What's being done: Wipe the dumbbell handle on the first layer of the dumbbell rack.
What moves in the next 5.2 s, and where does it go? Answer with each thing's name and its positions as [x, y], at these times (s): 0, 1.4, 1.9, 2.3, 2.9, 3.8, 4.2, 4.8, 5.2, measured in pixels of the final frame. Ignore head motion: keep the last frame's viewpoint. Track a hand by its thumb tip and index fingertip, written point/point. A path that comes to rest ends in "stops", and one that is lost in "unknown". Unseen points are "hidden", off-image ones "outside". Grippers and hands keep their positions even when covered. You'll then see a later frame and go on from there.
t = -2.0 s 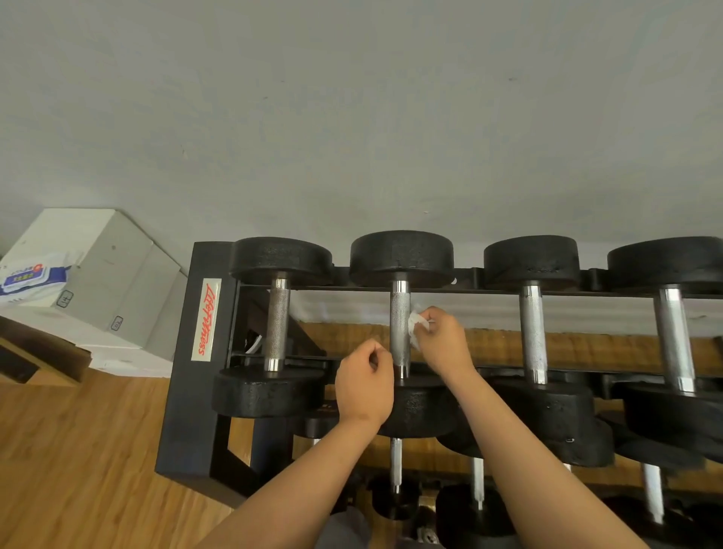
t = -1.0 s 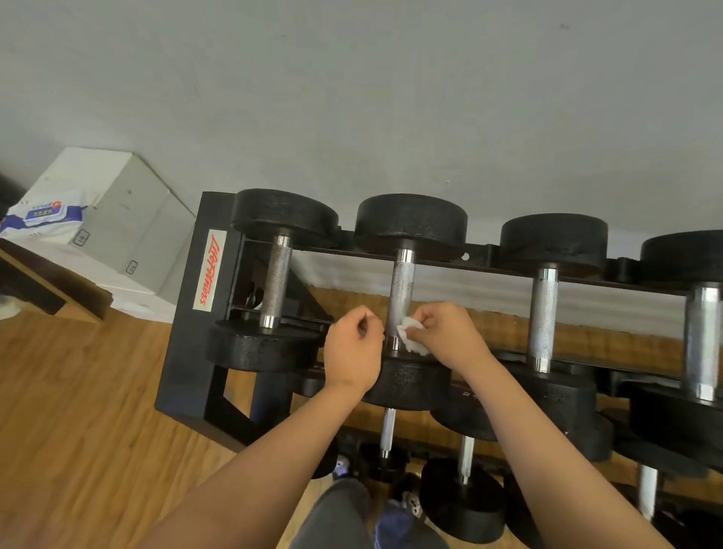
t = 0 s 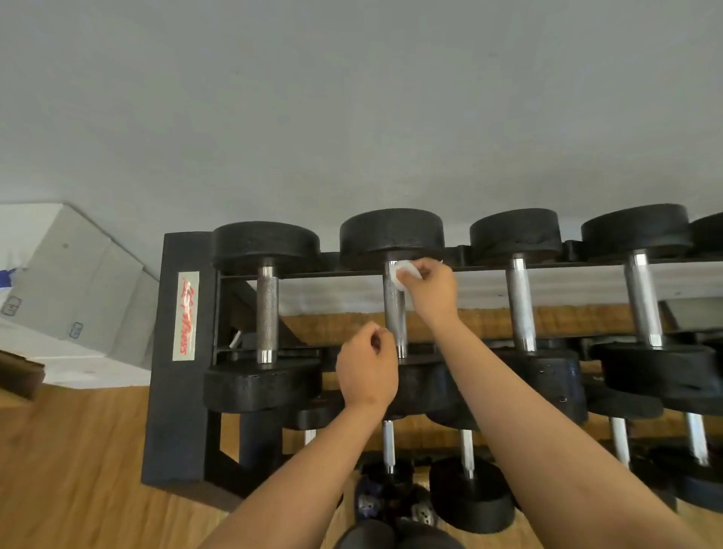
white wet wipe: [404, 274] [578, 368] [503, 376] [493, 369] [565, 360] [569, 372] [590, 266] [498, 219] [505, 229]
left hand: [382, 330]/[390, 352] [489, 377]/[502, 352] [489, 374]/[495, 353] [495, 384]/[490, 357] [508, 394]/[489, 353] [504, 371]/[483, 338] [537, 322]/[502, 296] [527, 332]/[512, 319] [520, 330]/[507, 322]
right hand: [403, 272]/[403, 277] [583, 402]/[579, 371] [535, 430]/[515, 392] [525, 430]/[499, 394] [569, 392]/[567, 357] [596, 400]/[578, 378] [610, 287]/[602, 266] [526, 252]/[498, 223] [529, 264]/[505, 239]

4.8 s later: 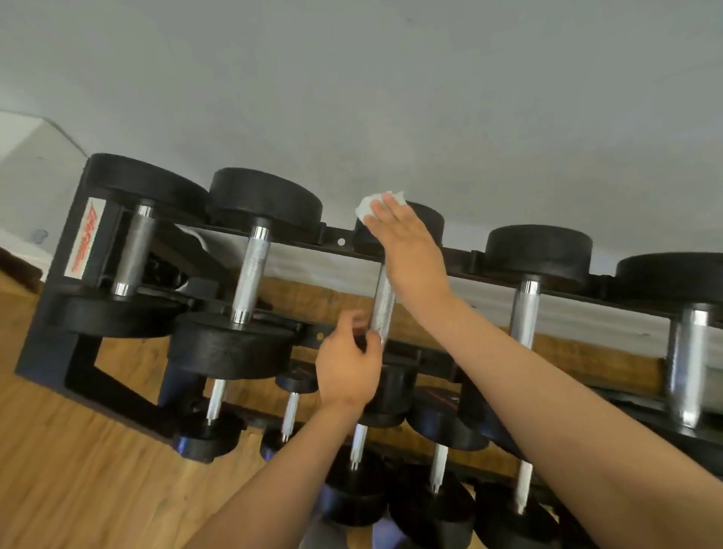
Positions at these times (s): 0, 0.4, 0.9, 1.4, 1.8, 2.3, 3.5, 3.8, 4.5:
white wet wipe: [376, 205] [374, 216] [359, 216] [356, 225] [427, 218] [443, 218] [396, 265] stops
left hand: [371, 329]/[366, 313] [363, 325]/[356, 314] [361, 326]/[358, 319] [358, 329]/[365, 336] [358, 333]/[370, 345] [358, 331]/[372, 344] [355, 331]/[373, 344] stops
right hand: [404, 247]/[375, 208] [391, 259]/[374, 227] [375, 255]/[368, 222] [380, 239]/[363, 232] [413, 250]/[425, 224] [435, 242]/[438, 224] [403, 265]/[398, 262] [406, 272]/[399, 265] [410, 264]/[395, 271]

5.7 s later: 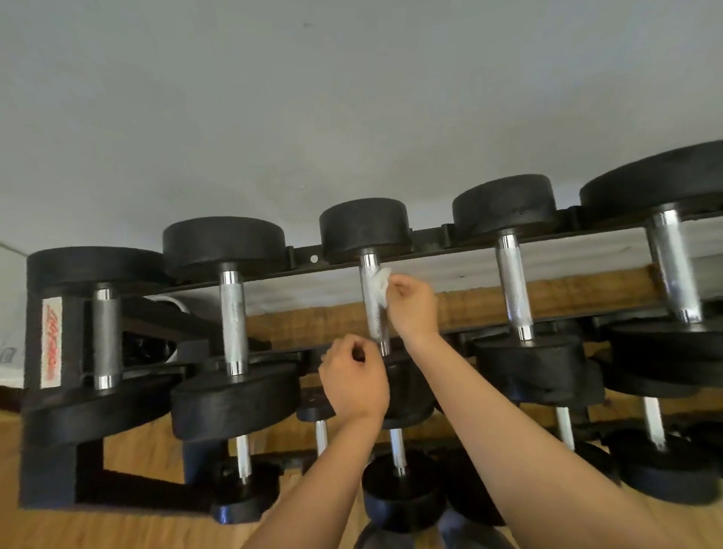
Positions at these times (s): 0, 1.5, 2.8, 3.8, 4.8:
white wet wipe: [381, 285] hidden [384, 295] [379, 303] [375, 307]
right hand: [391, 284]/[380, 290] [376, 280]/[362, 285] [380, 290]/[384, 301] [383, 290]/[369, 295] [386, 300]/[366, 310]

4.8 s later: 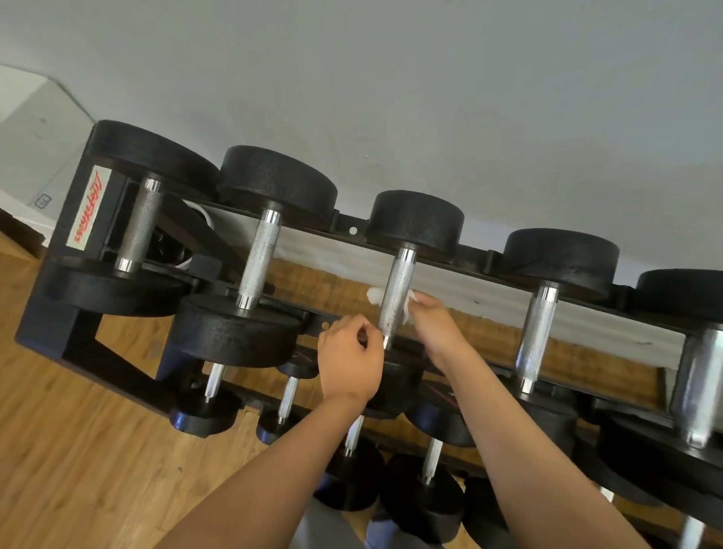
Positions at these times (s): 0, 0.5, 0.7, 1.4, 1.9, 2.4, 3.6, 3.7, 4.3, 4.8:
white wet wipe: [392, 301] [403, 326] [406, 317] [396, 329] [400, 330] [399, 322] [388, 329] [395, 313] [397, 304] [405, 266]
right hand: [405, 299]/[382, 300] [401, 324]/[394, 333] [406, 311]/[408, 320] [388, 325]/[405, 335] [381, 334]/[396, 339] [380, 323]/[399, 333] [390, 329]/[390, 329] [401, 311]/[396, 313] [397, 307]/[395, 308] [405, 269]/[408, 259]

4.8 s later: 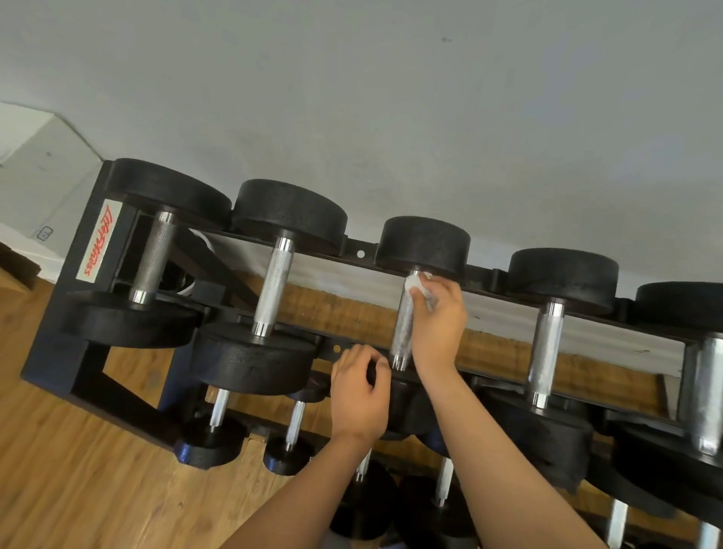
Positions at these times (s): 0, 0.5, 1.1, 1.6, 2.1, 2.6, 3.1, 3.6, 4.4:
white wet wipe: [416, 286] [417, 280] [396, 339] [393, 357] [389, 346] [386, 343] [386, 350] [387, 347] [385, 338]
left hand: [380, 359]/[386, 369] [381, 355]/[387, 366] [380, 357]/[386, 369] [402, 362]/[402, 344] [385, 355]/[388, 352] [390, 352]/[403, 343] [390, 352]/[408, 348] [385, 350]/[394, 344] [379, 335]/[389, 341]
right hand: [416, 289]/[418, 279] [415, 306]/[410, 284] [405, 347]/[393, 340] [403, 362]/[394, 348] [439, 344]/[421, 345] [436, 344]/[417, 349] stops

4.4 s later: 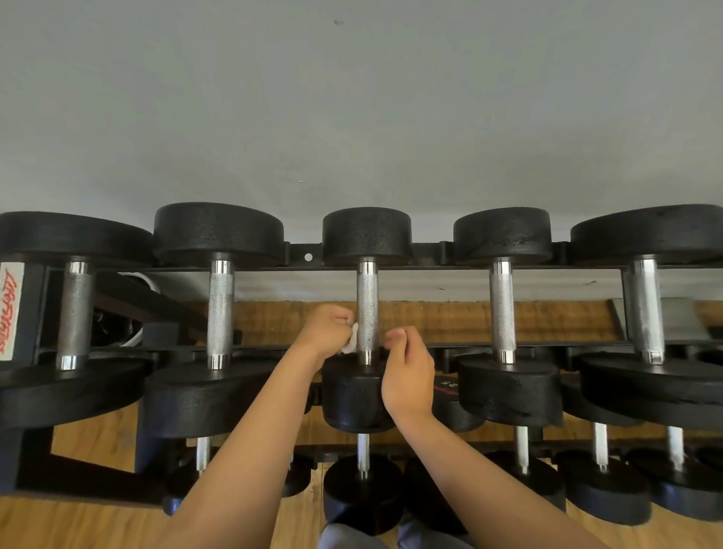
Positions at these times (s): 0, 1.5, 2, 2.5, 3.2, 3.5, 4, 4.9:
white wet wipe: [351, 338] [355, 325] [353, 327] [361, 323] [361, 320] [358, 297] [361, 311] [355, 286]
left hand: [344, 337]/[356, 341] [358, 324]/[372, 322] [358, 325]/[372, 325] [360, 316]/[363, 316] [358, 316]/[361, 318] [357, 293]/[363, 294] [355, 309]/[361, 303] [354, 285]/[359, 287]

